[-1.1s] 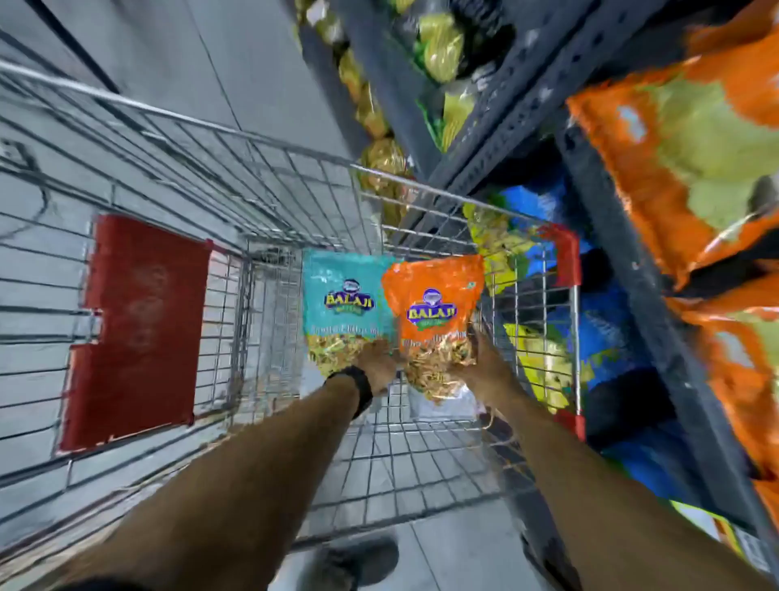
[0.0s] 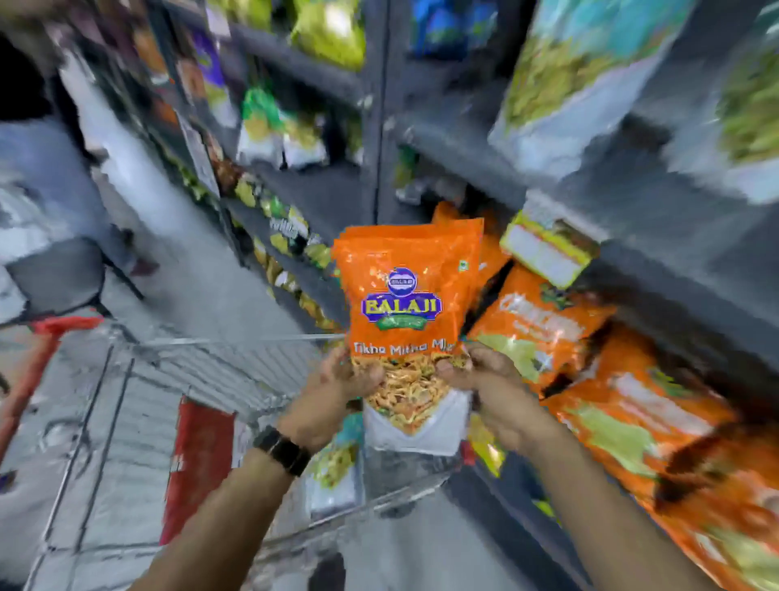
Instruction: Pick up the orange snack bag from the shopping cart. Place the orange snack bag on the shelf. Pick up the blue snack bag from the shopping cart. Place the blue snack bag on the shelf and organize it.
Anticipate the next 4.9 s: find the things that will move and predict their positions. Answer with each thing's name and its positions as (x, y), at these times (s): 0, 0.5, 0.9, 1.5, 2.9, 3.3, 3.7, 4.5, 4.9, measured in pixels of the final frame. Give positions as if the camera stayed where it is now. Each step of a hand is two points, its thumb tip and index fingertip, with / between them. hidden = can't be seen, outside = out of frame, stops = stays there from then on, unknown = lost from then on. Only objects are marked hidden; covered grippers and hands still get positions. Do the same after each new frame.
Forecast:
orange Balaji Tikha Mitha Mix bag: (408, 335) outside outside outside hidden hidden hidden outside outside
teal Balaji Khatta Mitha Mix bag: (335, 469) hidden hidden hidden (341, 458) (335, 457) (340, 387) outside outside
teal Balaji Khatta Mitha Mix bag: (582, 67) (582, 67) (582, 67) (582, 67) (582, 67) (582, 67) (582, 67) (582, 67) (587, 17)
left hand: (391, 380)/(385, 349) outside outside outside (317, 470)/(316, 471) (318, 470)/(318, 469) (321, 444)/(314, 414) (746, 160)/(763, 90) (585, 76)/(610, 16)
right hand: (438, 376)/(438, 367) outside outside outside (334, 473)/(347, 461) (325, 471)/(338, 459) (331, 441)/(361, 408) (768, 196)/outside (743, 186)/outside

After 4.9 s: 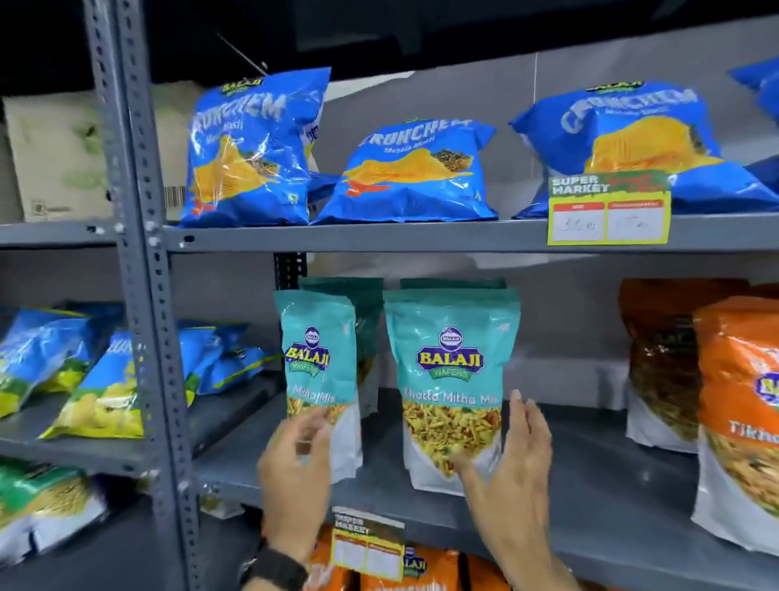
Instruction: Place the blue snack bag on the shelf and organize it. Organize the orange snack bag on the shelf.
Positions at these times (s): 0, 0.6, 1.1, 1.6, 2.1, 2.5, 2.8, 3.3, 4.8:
orange Balaji Tikha Mitha Mix bag: (745, 420) (745, 420) (745, 420) (745, 420) (745, 420) (745, 420) (733, 409) (709, 407) (698, 403)
teal Balaji Khatta Mitha Mix bag: (452, 388) (435, 379) (431, 382) stops
left hand: (329, 430)/(326, 403) (345, 435)/(284, 377) (340, 446)/(273, 383) (341, 446)/(277, 386) (316, 440)/(257, 406) (740, 516)/(706, 439) outside outside/(777, 419) outside/(778, 438)
right hand: (450, 460)/(518, 397) (382, 466)/(446, 387) (390, 465)/(420, 393) (386, 474)/(420, 397) (450, 467)/(493, 396) outside outside outside outside

